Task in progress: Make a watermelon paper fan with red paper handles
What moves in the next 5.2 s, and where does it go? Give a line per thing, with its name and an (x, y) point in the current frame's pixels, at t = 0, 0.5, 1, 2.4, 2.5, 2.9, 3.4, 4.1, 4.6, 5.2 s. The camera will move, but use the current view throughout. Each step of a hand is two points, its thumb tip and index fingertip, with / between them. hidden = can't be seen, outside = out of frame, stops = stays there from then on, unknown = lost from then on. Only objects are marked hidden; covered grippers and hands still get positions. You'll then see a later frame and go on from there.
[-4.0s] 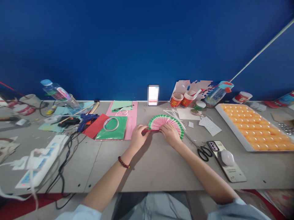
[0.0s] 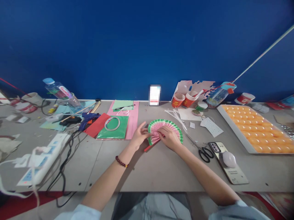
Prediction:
pink and green pleated paper fan with red handle: (164, 127) (164, 127) (164, 127) (160, 125) (160, 125) (160, 125) (159, 122) stops
red paper sheet: (97, 125) (97, 125) (97, 125) (97, 125) (97, 125) (97, 125) (97, 125) (97, 124) (102, 124) (94, 116)
left hand: (153, 134)/(146, 122) (154, 135)/(146, 124) (150, 131)/(147, 123) (151, 133)/(153, 128) (153, 136)/(153, 135) (150, 135)/(151, 136) (151, 132)/(152, 131) (110, 131)/(111, 129) (102, 127)/(100, 123) (92, 122)/(94, 117)
right hand: (160, 132)/(156, 133) (159, 135)/(156, 134) (159, 135)/(155, 133) (174, 126)/(168, 124) (174, 125)/(169, 123) (173, 126)/(169, 124) stops

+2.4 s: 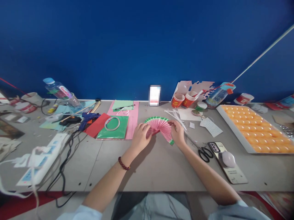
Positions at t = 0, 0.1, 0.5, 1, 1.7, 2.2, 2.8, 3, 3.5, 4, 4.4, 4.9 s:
red paper sheet: (97, 125) (97, 125) (97, 125) (97, 125) (97, 124) (102, 124) (94, 116) (123, 118) (155, 131) (157, 136) (160, 150) (155, 152)
left hand: (151, 133)/(153, 128) (153, 136)/(153, 135) (150, 135)/(151, 136) (151, 132)/(152, 131) (110, 131)/(111, 129) (102, 127)/(100, 122) (92, 122)/(95, 117) (116, 121)/(119, 118) (146, 129)/(145, 123) (149, 134)/(151, 138) (147, 130)/(156, 136) (160, 140)/(164, 150)
right hand: (174, 126)/(168, 124) (174, 125)/(169, 123) (173, 126)/(168, 124) (172, 127)/(168, 124) (171, 127)/(167, 125) (170, 127)/(166, 125) (171, 127)/(167, 125) (170, 125)/(167, 122) (166, 130)/(168, 131) (168, 134)/(164, 134) (171, 141)/(169, 144) (166, 142)/(160, 137)

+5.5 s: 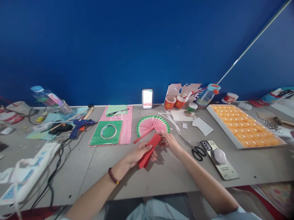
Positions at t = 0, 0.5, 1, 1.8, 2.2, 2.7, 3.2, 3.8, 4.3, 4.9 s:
red paper sheet: (149, 151) (152, 154) (150, 157) (149, 160) (150, 160) (153, 159) (150, 160) (148, 142) (150, 144) (149, 136)
left hand: (154, 145)/(156, 147) (156, 147)/(159, 148) (152, 143)/(152, 143) (151, 142)/(149, 145) (151, 142)/(151, 144) (150, 143)/(150, 145) (150, 142)/(149, 145) (140, 134)/(140, 136) (143, 139)/(145, 137) (139, 134)/(140, 133)
right hand: (160, 133)/(157, 137) (157, 138)/(157, 142) (154, 142)/(154, 145) (154, 143)/(154, 148) (154, 143)/(153, 145) (155, 144)/(155, 146) (152, 148)/(150, 146) (152, 145)/(151, 144) (153, 145)/(152, 145) (159, 134)/(160, 136)

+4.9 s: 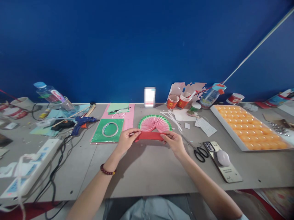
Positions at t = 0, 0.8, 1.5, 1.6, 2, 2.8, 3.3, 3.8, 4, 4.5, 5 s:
red paper sheet: (151, 136) (152, 136) (154, 136) (153, 132) (158, 134) (149, 151) (148, 149) stops
left hand: (141, 133)/(141, 132) (141, 133)/(142, 132) (143, 135)/(144, 133) (141, 133)/(142, 131) (145, 136)/(143, 129) (150, 139)/(150, 141) (147, 136)/(146, 143) (146, 136)/(146, 141) stops
right hand: (161, 134)/(161, 135) (165, 132)/(163, 132) (175, 128)/(173, 128) (174, 131)/(174, 133) (152, 142)/(150, 141) (150, 157)/(151, 157) (148, 155)/(149, 155) (148, 155)/(150, 155) (148, 153)/(153, 154) (148, 151)/(154, 154) (149, 147)/(152, 154)

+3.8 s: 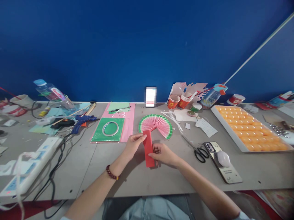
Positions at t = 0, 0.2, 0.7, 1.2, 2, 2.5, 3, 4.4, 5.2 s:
red paper sheet: (148, 149) (149, 147) (149, 147) (150, 148) (153, 157) (155, 156) (152, 154) (149, 149) (149, 144)
left hand: (147, 136)/(147, 141) (146, 135)/(146, 140) (146, 135)/(147, 138) (146, 135)/(148, 139) (155, 143)/(154, 152) (153, 141)/(154, 147) (152, 141)/(152, 149) (153, 142)/(152, 142) (147, 135)/(146, 138)
right hand: (149, 155)/(151, 155) (149, 153)/(154, 154) (149, 150)/(154, 154) (150, 147)/(152, 154) (157, 139)/(159, 144) (153, 142)/(153, 144) (154, 141)/(154, 145) (152, 144)/(153, 146) (153, 143)/(153, 144)

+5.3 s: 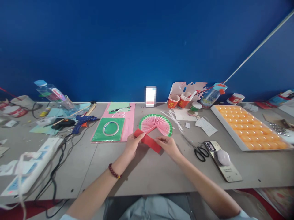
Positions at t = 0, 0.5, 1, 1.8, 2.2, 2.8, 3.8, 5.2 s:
red paper sheet: (148, 141) (146, 137) (153, 135) (147, 157) (148, 150) (149, 151) (148, 153) (149, 154)
left hand: (144, 133)/(143, 136) (141, 131)/(140, 133) (145, 133)/(145, 132) (156, 146)/(159, 153) (155, 144)/(155, 146) (155, 143)/(157, 147) (157, 145)/(156, 148) (158, 145)/(158, 149)
right hand: (155, 140)/(154, 141) (160, 135)/(154, 135) (162, 133)/(161, 133) (160, 146)/(154, 144) (159, 137)/(156, 141) (157, 139)/(156, 142) (156, 141)/(154, 141) (158, 137)/(156, 145)

